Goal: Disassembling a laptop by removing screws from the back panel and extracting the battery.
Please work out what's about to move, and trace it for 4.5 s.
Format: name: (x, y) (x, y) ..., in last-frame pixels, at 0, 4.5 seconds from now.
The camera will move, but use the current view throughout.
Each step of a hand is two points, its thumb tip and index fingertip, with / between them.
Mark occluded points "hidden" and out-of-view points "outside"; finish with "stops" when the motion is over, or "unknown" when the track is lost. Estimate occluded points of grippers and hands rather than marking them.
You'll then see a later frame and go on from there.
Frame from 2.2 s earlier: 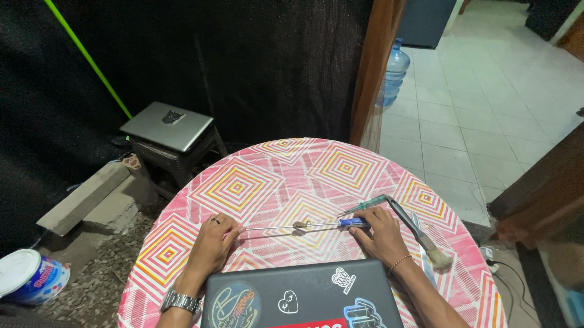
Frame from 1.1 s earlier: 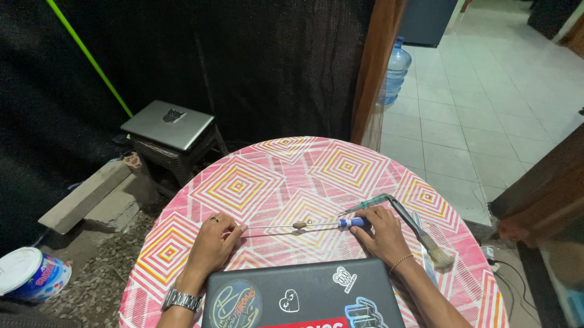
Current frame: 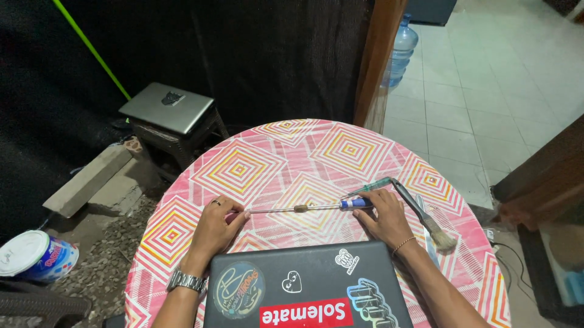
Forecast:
left hand: (249, 214)/(243, 212) (253, 210)/(247, 196)

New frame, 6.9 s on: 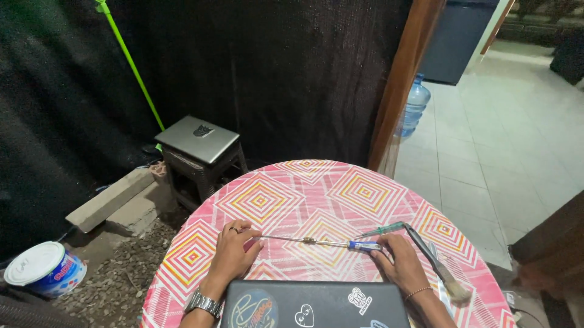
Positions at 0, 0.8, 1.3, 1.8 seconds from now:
left hand: (263, 242)/(262, 235) (259, 248)/(249, 215) (249, 246)/(254, 231) (250, 251)/(253, 235)
right hand: (373, 252)/(378, 246) (374, 253)/(380, 233) stops

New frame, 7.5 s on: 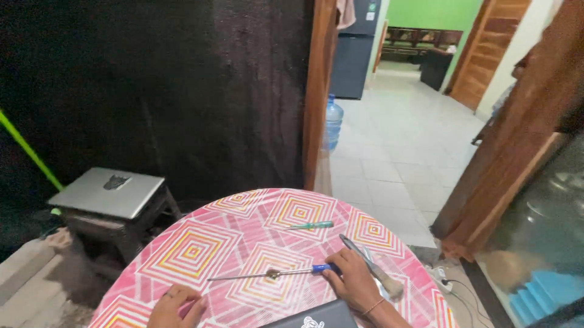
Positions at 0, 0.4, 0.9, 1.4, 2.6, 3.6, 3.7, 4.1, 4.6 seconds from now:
long blue-handled screwdriver with magnet: (281, 272) (285, 255) (289, 251) (293, 254) stops
black laptop with stickers: (315, 318) (315, 318) (315, 318) outside outside outside outside outside outside
left hand: (202, 300)/(199, 299) (202, 300)/(200, 302) (114, 286)/(110, 288) unknown
right hand: (322, 270)/(325, 264) (325, 264)/(329, 263) (328, 263)/(329, 248) outside outside outside outside outside outside/(368, 317)

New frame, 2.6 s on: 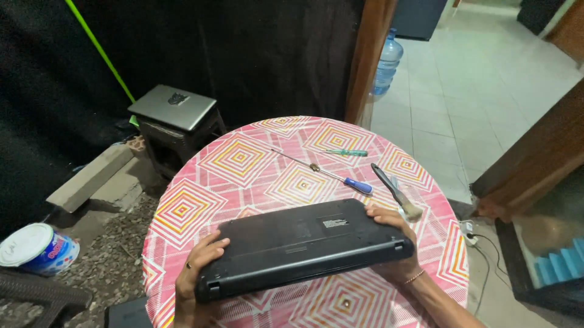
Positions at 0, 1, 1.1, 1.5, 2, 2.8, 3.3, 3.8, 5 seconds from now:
black laptop with stickers: (303, 246) (298, 260) (299, 258) (300, 253) (297, 250) (299, 241) stops
left hand: (232, 288)/(221, 251) (228, 294)/(216, 263) (247, 300)/(223, 264) (272, 312)/(230, 269) (229, 306)/(238, 281) (265, 311)/(241, 273) (245, 314)/(251, 286) (242, 308)/(249, 286) (244, 309)/(244, 288)
right hand: (365, 249)/(376, 221) (376, 262)/(366, 246) (377, 263)/(366, 244) (376, 261)/(361, 238) (383, 237)/(376, 223) (376, 264)/(379, 242) (360, 285)/(353, 262) (357, 285)/(356, 259) (366, 295)/(364, 270)

